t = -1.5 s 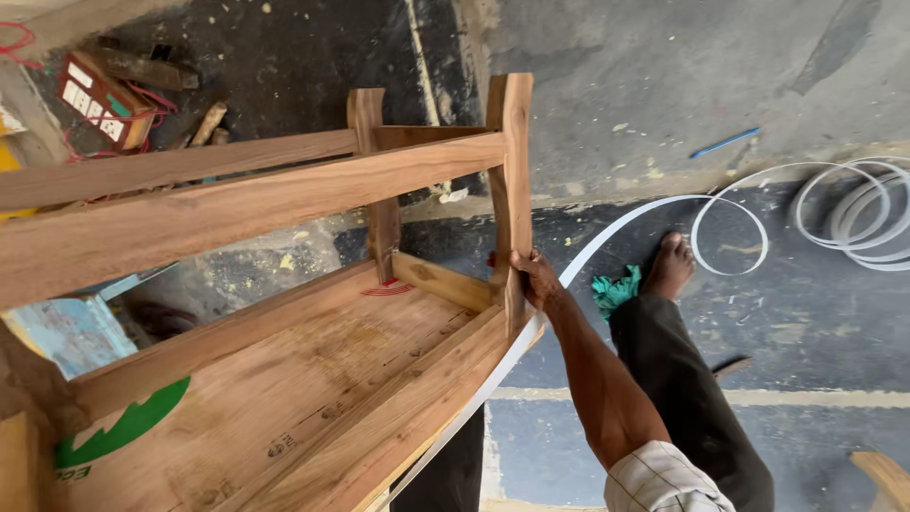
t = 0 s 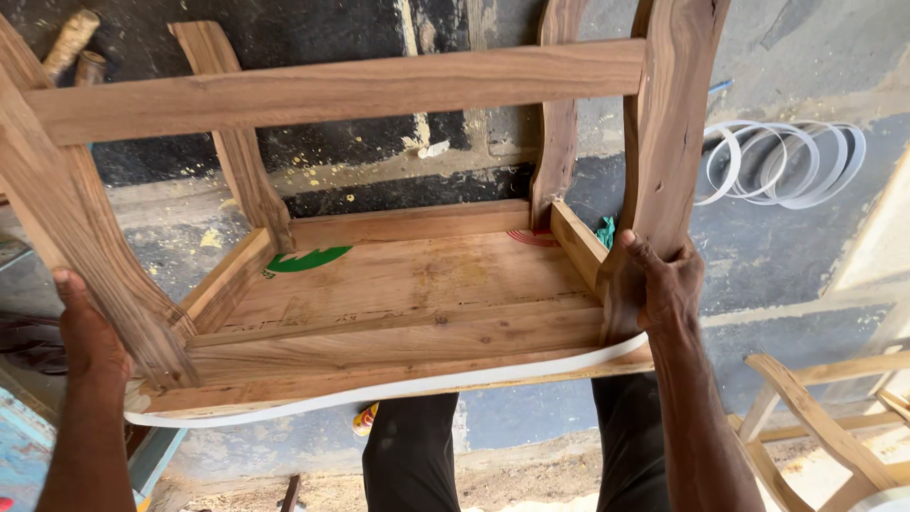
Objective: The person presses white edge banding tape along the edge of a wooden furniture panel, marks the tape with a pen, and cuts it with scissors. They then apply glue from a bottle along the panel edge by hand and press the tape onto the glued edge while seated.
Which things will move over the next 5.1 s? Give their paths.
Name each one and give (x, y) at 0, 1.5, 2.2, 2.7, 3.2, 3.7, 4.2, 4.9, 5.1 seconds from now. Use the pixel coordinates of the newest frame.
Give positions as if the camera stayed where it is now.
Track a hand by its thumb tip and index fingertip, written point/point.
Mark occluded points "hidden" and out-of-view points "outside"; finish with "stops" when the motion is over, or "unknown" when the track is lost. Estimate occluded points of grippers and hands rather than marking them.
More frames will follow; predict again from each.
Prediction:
wooden table with white marble-pattern top: (384, 256) (430, 285) stops
white edge banding tape: (739, 168) (739, 168) (739, 168) (739, 168) (739, 168) (739, 168) (514, 155) (415, 62) (426, 55)
left hand: (43, 256)/(89, 251) (564, 479)/(550, 486) outside (507, 504)/(492, 485) unknown
right hand: (629, 238)/(643, 227) (572, 486)/(570, 459) outside outside outside (684, 480)/(693, 451) (590, 320)/(572, 300) (638, 179)/(633, 171) (644, 176)/(640, 169)

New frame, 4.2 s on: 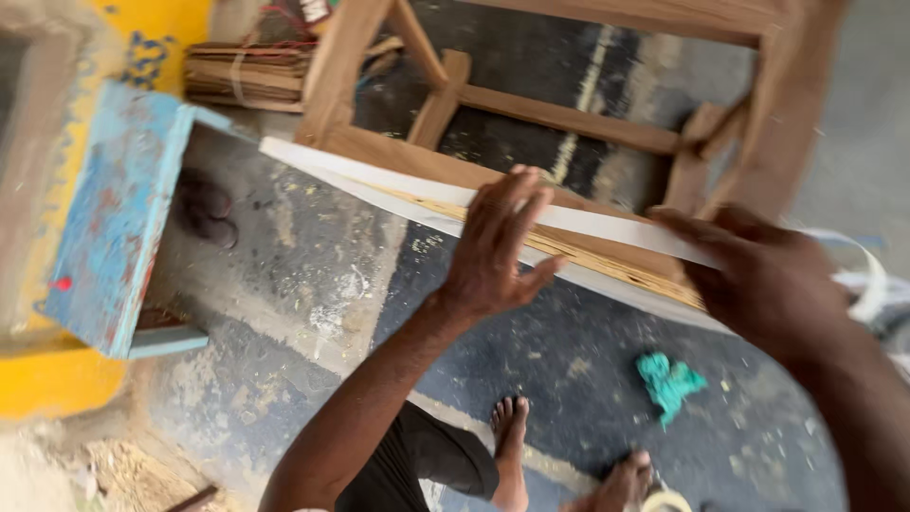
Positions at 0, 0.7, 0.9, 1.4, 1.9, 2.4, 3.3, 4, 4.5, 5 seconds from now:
white edge banding tape: (633, 232) (575, 140) (584, 143) (597, 159) (706, 240) (822, 280) (733, 302) (718, 294) (697, 286) (696, 289)
blue ballpoint pen: (867, 242) (867, 242) (867, 242) (867, 242) (867, 242) (867, 242) (828, 258) (796, 403) (731, 370) (724, 367)
left hand: (557, 256)/(535, 186) (275, 140)/(261, 86) (296, 133)/(280, 81) (393, 171)/(395, 136) (623, 285)/(657, 267) (739, 343)/(755, 328) (711, 355)/(727, 340) (684, 347)/(711, 333) (674, 331)/(700, 323) (670, 335)/(695, 324)
right hand: (675, 269)/(662, 218) (761, 239)/(756, 213) (769, 243)/(764, 219) (743, 278)/(739, 248) (750, 325)/(745, 303) (757, 349)/(763, 331) (846, 268)/(849, 227) (767, 394)/(767, 377) (705, 349)/(690, 334) (699, 352)/(678, 335)

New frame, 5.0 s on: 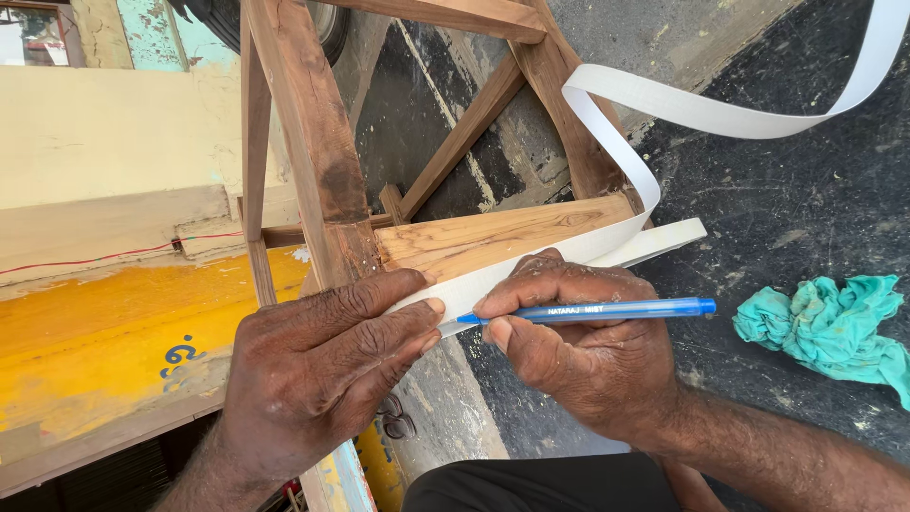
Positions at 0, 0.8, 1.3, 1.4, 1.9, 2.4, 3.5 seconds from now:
white edge banding tape: (626, 156) (625, 158) (629, 155) (632, 141) (669, 138) (623, 146) (646, 179)
blue ballpoint pen: (590, 311) (587, 309) (601, 302) (614, 279) (512, 263) (530, 232) (505, 274)
left hand: (422, 352)/(432, 311) (422, 355)/(432, 316) (423, 357)/(433, 316) (426, 361)/(434, 320) (447, 375)/(427, 333) (438, 357)/(433, 349) (444, 405)/(435, 372)
right hand: (500, 333)/(488, 321) (501, 335)/(489, 321) (513, 329)/(500, 318) (526, 313)/(510, 299) (531, 364)/(509, 335) (532, 341)/(517, 315) (505, 372)/(505, 346)

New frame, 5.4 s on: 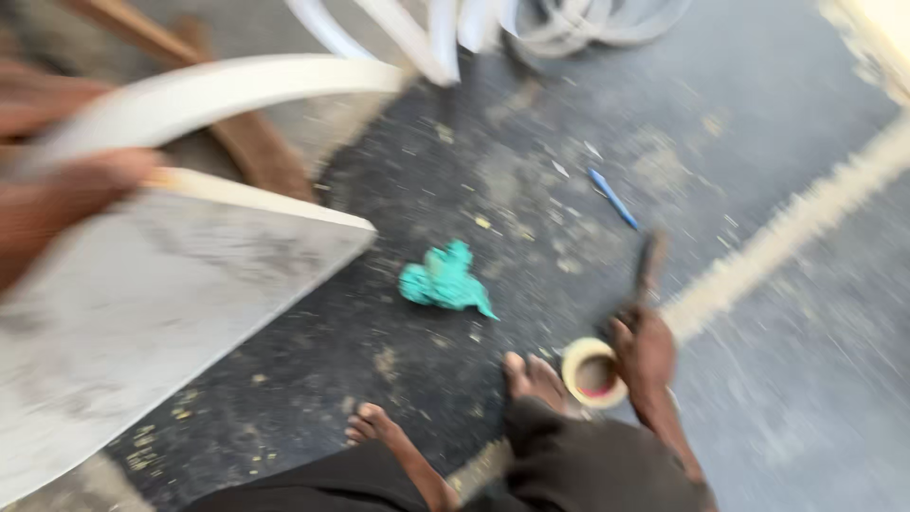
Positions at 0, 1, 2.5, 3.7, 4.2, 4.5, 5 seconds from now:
white edge banding tape: (242, 82) (328, 66) (299, 54) (295, 50) (291, 54) (290, 49) (300, 56)
left hand: (176, 154)/(158, 108) (237, 166)/(233, 128) (230, 167)/(230, 142) (229, 171)/(226, 146) (232, 177)/(225, 160) (223, 170)/(228, 148) (229, 181)/(238, 157)
right hand: (614, 323)/(632, 313) (424, 299)/(382, 287) (329, 270)/(343, 263) (349, 290)/(355, 269) (347, 286)/(362, 277) (354, 292)/(364, 281) (343, 302)/(356, 289)

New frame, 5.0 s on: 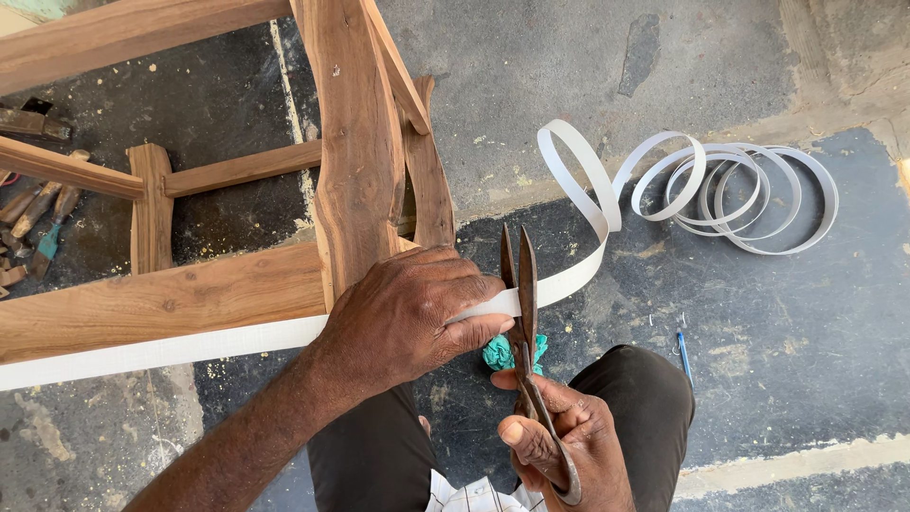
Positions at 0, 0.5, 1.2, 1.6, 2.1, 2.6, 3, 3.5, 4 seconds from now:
white edge banding tape: (576, 273) (488, 304) (448, 307) (406, 319) (403, 327) (394, 331) (389, 339) (393, 337) (398, 336)
large metal scissors: (523, 353) (622, 324) (628, 360) (613, 351) stops
left hand: (503, 331)/(494, 296) (502, 330)/(494, 293) (433, 333)/(446, 310) (381, 363)/(411, 327) (398, 351)/(424, 296) (385, 353)/(400, 295) (376, 368)/(386, 319) (378, 365)/(377, 325) (378, 363)/(385, 315)
right hand: (509, 413)/(499, 388) (574, 371)/(569, 354) (587, 416)/(612, 375) unknown

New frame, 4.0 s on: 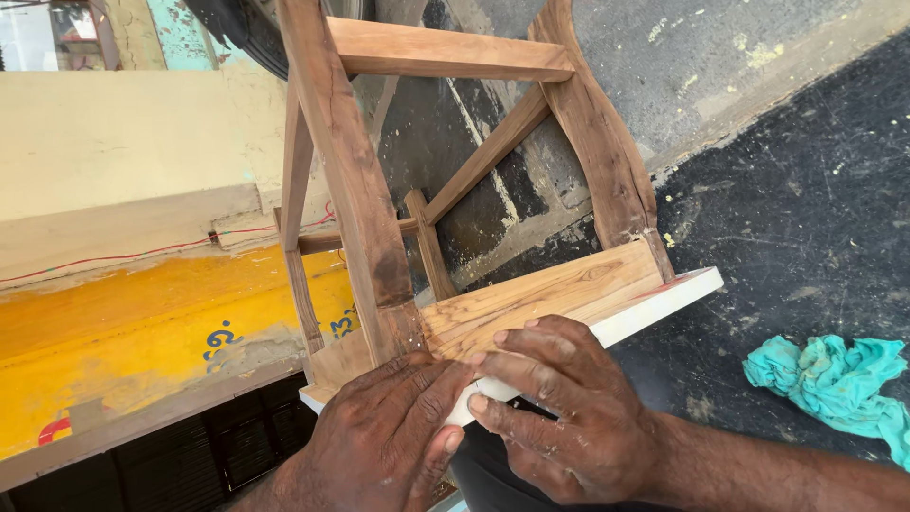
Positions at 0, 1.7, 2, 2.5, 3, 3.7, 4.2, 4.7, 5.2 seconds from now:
white edge banding tape: (472, 398) (405, 363) (416, 383) (458, 413) (483, 398) (488, 392) (494, 399) (490, 403) (534, 367)
left hand: (453, 431)/(460, 369) (293, 348)/(289, 300) (318, 384)/(327, 282) (388, 395)/(416, 256) (486, 446)/(467, 387) (476, 439)/(495, 409) (454, 446)/(484, 413) (463, 444)/(486, 412) (541, 393)/(547, 357)

